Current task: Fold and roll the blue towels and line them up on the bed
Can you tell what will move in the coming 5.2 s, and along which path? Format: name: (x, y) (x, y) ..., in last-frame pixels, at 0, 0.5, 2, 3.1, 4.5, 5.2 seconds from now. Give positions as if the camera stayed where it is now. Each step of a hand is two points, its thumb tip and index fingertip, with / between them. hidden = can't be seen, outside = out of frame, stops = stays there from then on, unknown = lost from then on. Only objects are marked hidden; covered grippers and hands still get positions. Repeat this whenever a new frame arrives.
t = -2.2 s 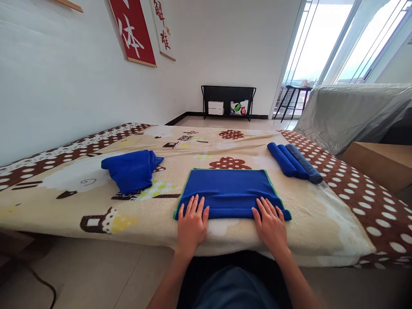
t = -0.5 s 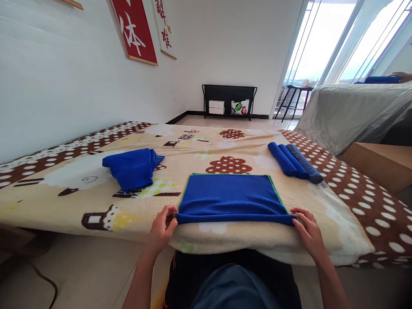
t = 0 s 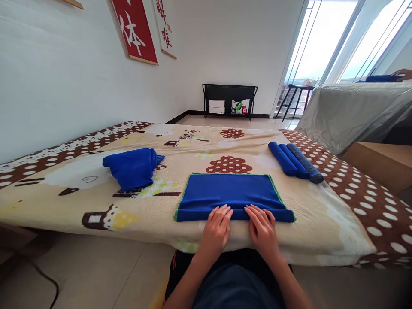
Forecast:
left hand: (224, 222)/(234, 210) (205, 211)/(205, 200) (178, 217)/(184, 209) (175, 218)/(180, 214) (202, 208)/(204, 200) (200, 195)/(198, 186)
right hand: (254, 221)/(245, 209) (268, 212)/(270, 201) (289, 220)/(285, 210) (296, 223)/(290, 219) (266, 208)/(265, 201) (266, 195)/(267, 187)

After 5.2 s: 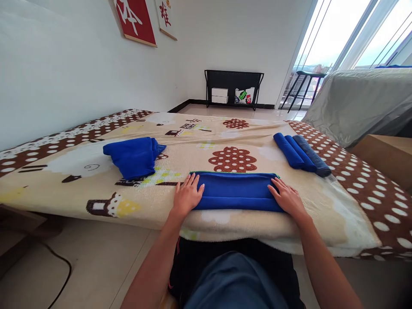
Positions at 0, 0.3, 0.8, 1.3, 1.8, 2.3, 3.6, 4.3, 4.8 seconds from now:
left hand: (203, 185)/(201, 176) (219, 188)/(218, 179) (211, 181)/(208, 172) (188, 210)/(195, 200) (184, 202)/(188, 196) (221, 203)/(227, 190) (187, 205)/(193, 198) (235, 201)/(237, 188) (205, 198)/(205, 184)
right hand: (270, 187)/(271, 179) (253, 188)/(252, 180) (264, 182)/(265, 175) (294, 213)/(289, 204) (294, 206)/(289, 203) (263, 204)/(256, 194) (293, 214)/(289, 209) (244, 200)/(239, 188) (272, 203)/(269, 187)

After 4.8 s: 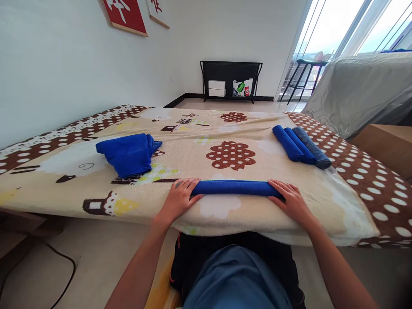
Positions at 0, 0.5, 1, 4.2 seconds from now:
blue towel with green trim: (234, 187) (234, 187) (235, 185) (328, 90)
left hand: (203, 195)/(202, 180) (189, 191)/(190, 180) (185, 187)/(185, 183) (242, 208)/(244, 200)
right hand: (271, 197)/(268, 181) (282, 195)/(278, 184) (286, 189)/(284, 188) (353, 86)/(374, 76)

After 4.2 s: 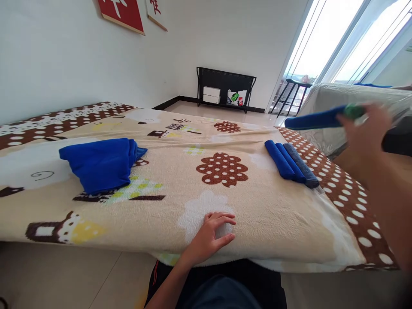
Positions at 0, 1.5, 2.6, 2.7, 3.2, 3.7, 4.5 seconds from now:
blue towel with green trim: (324, 118) (321, 179) stops
blue towel with white tag: (99, 163) (97, 155) (196, 223) (206, 226) (258, 199) (263, 202) (268, 207)
plain blue towel: hidden (138, 194) (138, 194) (138, 194) (141, 177) (42, 191) (38, 200)
left hand: (235, 238)/(237, 228) (112, 166)/(105, 166) (242, 271)/(248, 264) (232, 246)/(238, 238) (150, 177)/(161, 163) (101, 176)/(96, 174) (193, 197)/(197, 193)
right hand: (344, 116)/(362, 110) (341, 190)/(343, 185) (227, 240)/(220, 238) (238, 230)/(232, 230) (284, 180)/(283, 175) (294, 201)/(287, 192) (223, 246)/(233, 235)

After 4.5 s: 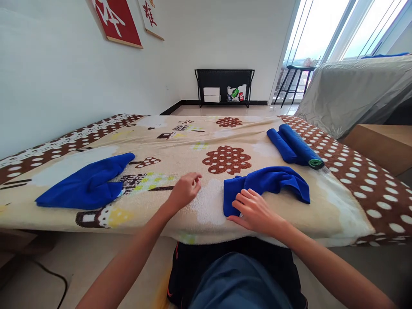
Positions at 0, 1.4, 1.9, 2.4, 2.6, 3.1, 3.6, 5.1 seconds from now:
blue towel with white tag: (266, 183) (267, 186) (250, 182) (230, 219) (231, 217) (230, 214) (230, 214) (225, 208)
left hand: (200, 183)/(203, 180) (224, 213)/(228, 218) (200, 184)/(201, 184) (147, 171)/(146, 167) (137, 170)/(134, 166) (131, 172)/(128, 169) (131, 172)/(129, 168) (130, 162)/(126, 158)
right hand: (229, 219)/(237, 211) (230, 204)/(229, 210) (264, 168)/(261, 174) (312, 157)/(312, 158) (325, 155)/(327, 158) (330, 157)/(330, 158) (331, 157)/(331, 158) (316, 151)/(318, 151)

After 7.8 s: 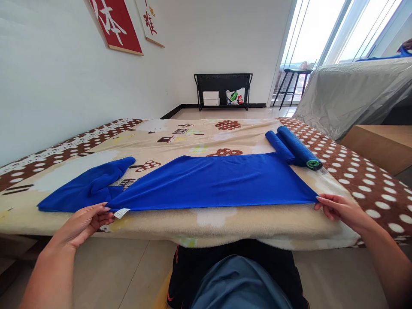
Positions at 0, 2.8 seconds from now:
left hand: (111, 210)/(108, 206) (99, 220)/(97, 212)
right hand: (317, 199)/(316, 209) (320, 206)/(325, 218)

